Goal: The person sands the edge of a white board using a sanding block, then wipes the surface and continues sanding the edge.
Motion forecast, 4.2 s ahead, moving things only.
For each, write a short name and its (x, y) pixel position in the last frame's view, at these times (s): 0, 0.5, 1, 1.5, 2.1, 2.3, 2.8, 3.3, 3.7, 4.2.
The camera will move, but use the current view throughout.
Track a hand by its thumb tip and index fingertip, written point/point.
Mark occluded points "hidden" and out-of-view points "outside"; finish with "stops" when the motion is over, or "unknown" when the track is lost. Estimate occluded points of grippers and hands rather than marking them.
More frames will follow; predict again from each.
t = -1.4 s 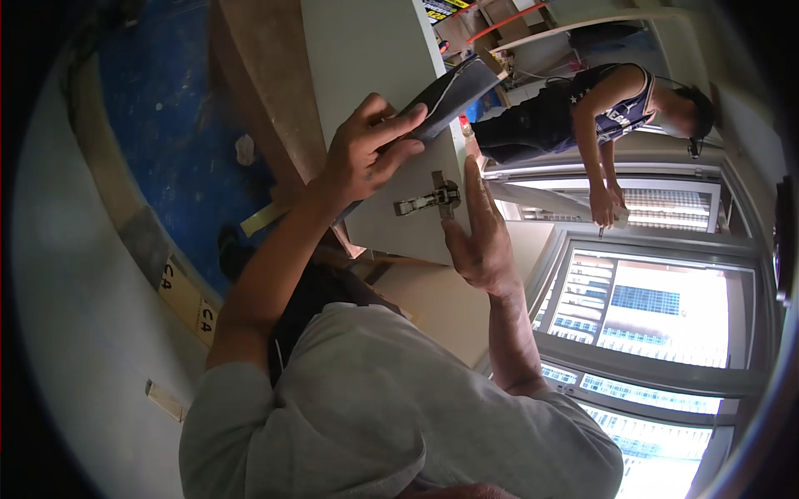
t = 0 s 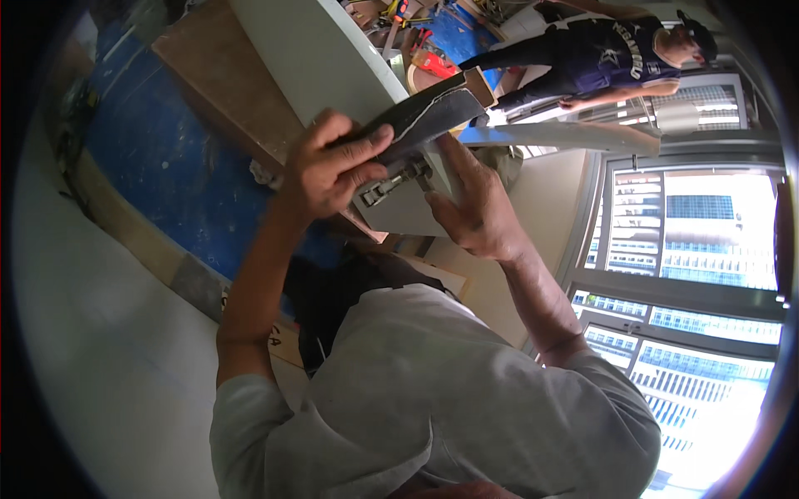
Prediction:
long wooden sanding block wrapped in dark sandpaper: (381, 140) (406, 116) (342, 124) (354, 180) (315, 216) (292, 235) (364, 280) (425, 261) (423, 265) (434, 271)
white board with metal hinge: (335, 77) (320, 64) (348, 81) (385, 114) (326, 88) (328, 88) (326, 99) (312, 120) (308, 128) (312, 117)
left hand: (389, 159)/(401, 119) (401, 149)/(425, 114) (336, 134)/(341, 96) (356, 126)/(331, 95) (290, 136)/(279, 119) (263, 166)/(253, 143) (349, 240)/(325, 209) (412, 239)/(375, 218) (421, 258)/(383, 239) (436, 264)/(393, 240)
right hand: (438, 199)/(437, 124) (436, 201)/(438, 136) (440, 176)/(439, 130) (419, 144)/(395, 107) (284, 12)/(297, 9) (287, 7)/(295, 3) (281, 14)/outside (257, 21)/(258, 8) (250, 22)/(251, 5) (259, 20)/outside

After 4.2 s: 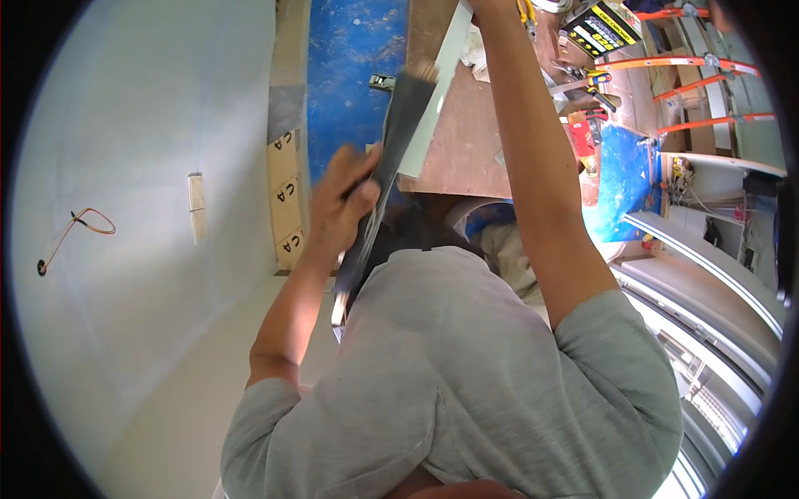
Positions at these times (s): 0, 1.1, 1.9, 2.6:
long wooden sanding block wrapped in dark sandpaper: (378, 191) (405, 159) (406, 171) (412, 187)
white board with metal hinge: (447, 60) (466, 32) (484, 32) (503, 42)
left hand: (381, 182)/(381, 142) (414, 170)/(412, 128) (419, 178)/(421, 140) (415, 199)/(418, 161)

